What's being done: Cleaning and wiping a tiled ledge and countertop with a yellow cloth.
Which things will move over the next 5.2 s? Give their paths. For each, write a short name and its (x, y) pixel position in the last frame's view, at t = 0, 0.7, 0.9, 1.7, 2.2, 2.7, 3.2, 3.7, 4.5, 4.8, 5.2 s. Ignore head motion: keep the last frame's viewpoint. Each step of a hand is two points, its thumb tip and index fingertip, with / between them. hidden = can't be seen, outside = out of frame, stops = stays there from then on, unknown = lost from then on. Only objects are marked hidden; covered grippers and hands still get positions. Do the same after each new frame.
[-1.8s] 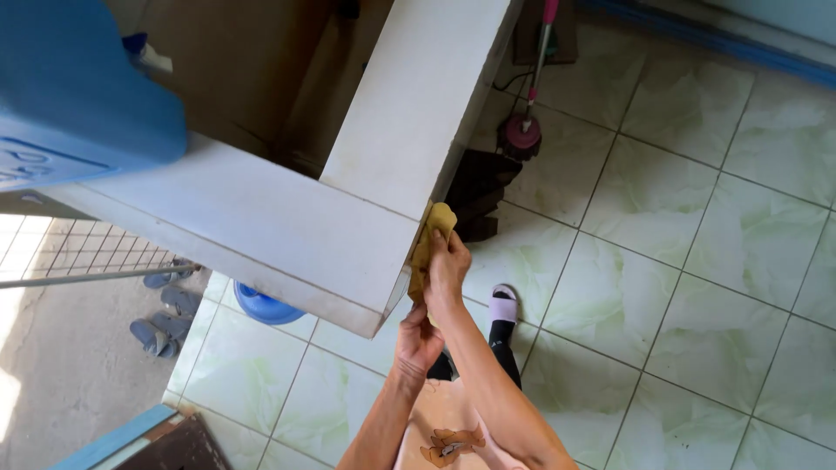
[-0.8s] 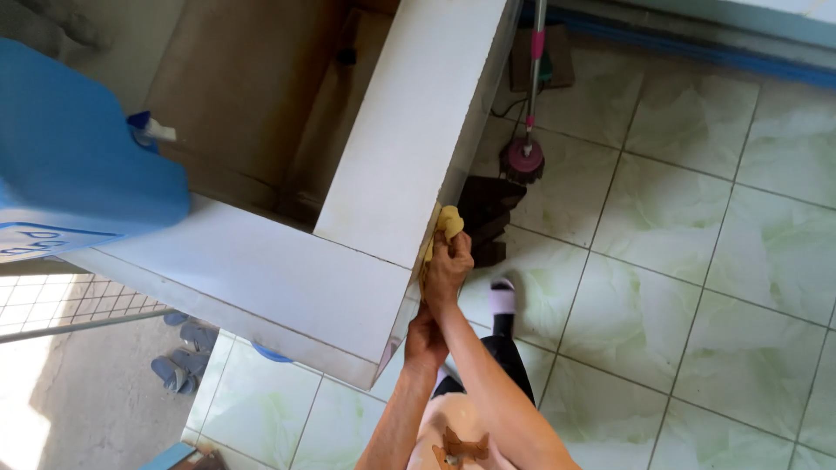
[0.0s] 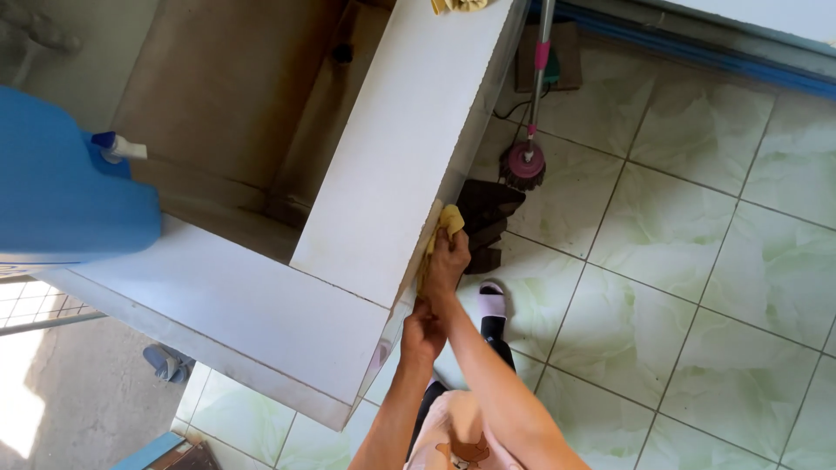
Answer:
yellow cloth: (438, 238) (456, 199) (445, 208) (443, 191) (460, 122) (451, 185) (492, 43) (490, 44) outside (494, 26) (493, 68)
left hand: (434, 305)/(436, 291) (428, 272)/(431, 255) (427, 275)/(426, 256) (433, 241)/(431, 226) (447, 171)/(450, 162) (453, 204)/(449, 197) (491, 82)/(484, 70) (486, 82)/(478, 73) (491, 81)/(489, 73) (488, 81)/(484, 74) (489, 97)/(486, 89)
right hand: (442, 229)/(444, 221) (455, 193)/(459, 181) (446, 197)/(449, 185) (449, 168)/(455, 150) (471, 92)/(471, 77) (469, 155)/(466, 155) (502, 25)/(501, 3) (503, 16)/outside (501, 13)/outside (505, 30)/outside (505, 35)/(505, 2)

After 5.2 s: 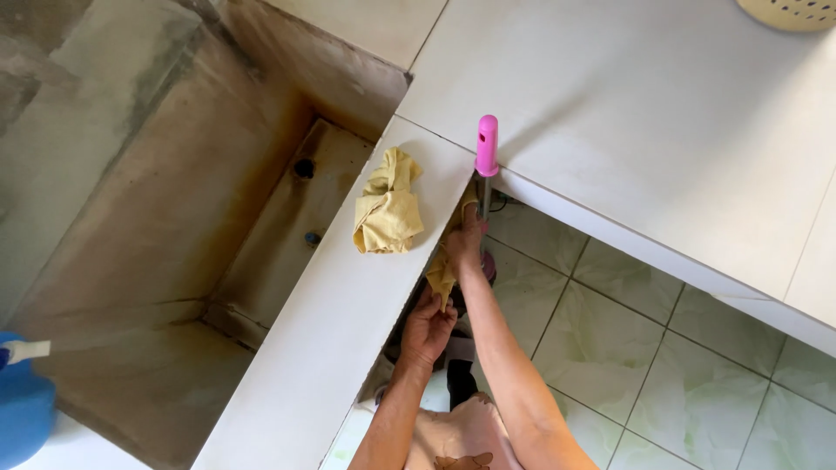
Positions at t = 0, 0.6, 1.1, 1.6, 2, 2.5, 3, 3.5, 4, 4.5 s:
yellow cloth: (443, 265) (444, 259) (446, 261) (434, 279) (419, 291) (439, 308) (416, 351) (400, 329) (355, 438) outside
left hand: (436, 297)/(436, 279) (439, 294)/(437, 276) (441, 303)/(439, 285) (429, 320)/(426, 305) (422, 346)/(422, 329) (440, 361)/(438, 342) (417, 401)/(419, 386) (395, 370)/(392, 351) outside outside
right hand: (458, 233)/(460, 199) (459, 221)/(466, 188) (454, 233)/(454, 205) (441, 254)/(437, 225) (423, 269)/(422, 248) (444, 282)/(442, 236) (418, 318)/(422, 291) (409, 293)/(412, 266) (353, 446)/(357, 412) outside

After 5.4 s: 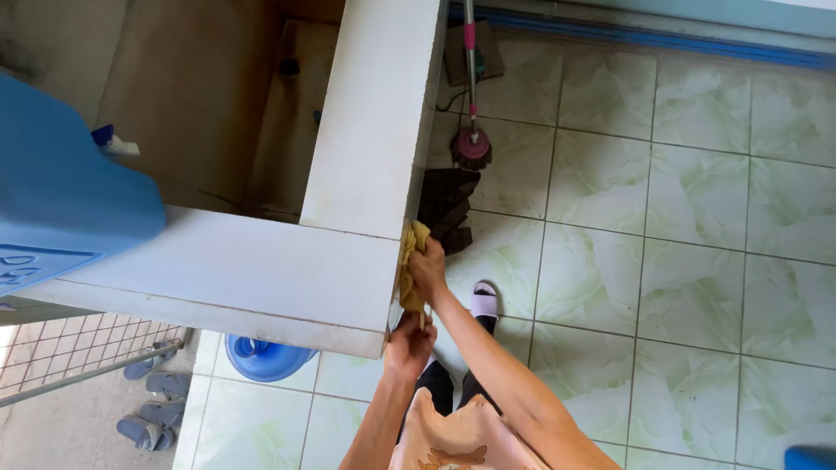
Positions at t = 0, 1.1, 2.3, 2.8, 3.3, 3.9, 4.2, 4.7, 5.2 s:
yellow cloth: (411, 265) (448, 125) outside outside outside (627, 31) outside outside outside
pink-handled floor brush: (472, 72) (472, 72) (472, 72) (439, 21) (501, 52) (610, 40) (789, 20) outside outside
left hand: (416, 321)/(415, 312) (400, 177)/(393, 167) outside outside outside (612, 39)/(604, 34) outside outside outside
right hand: (412, 257)/(401, 243) (506, 80)/(489, 67) outside outside outside outside outside outside outside

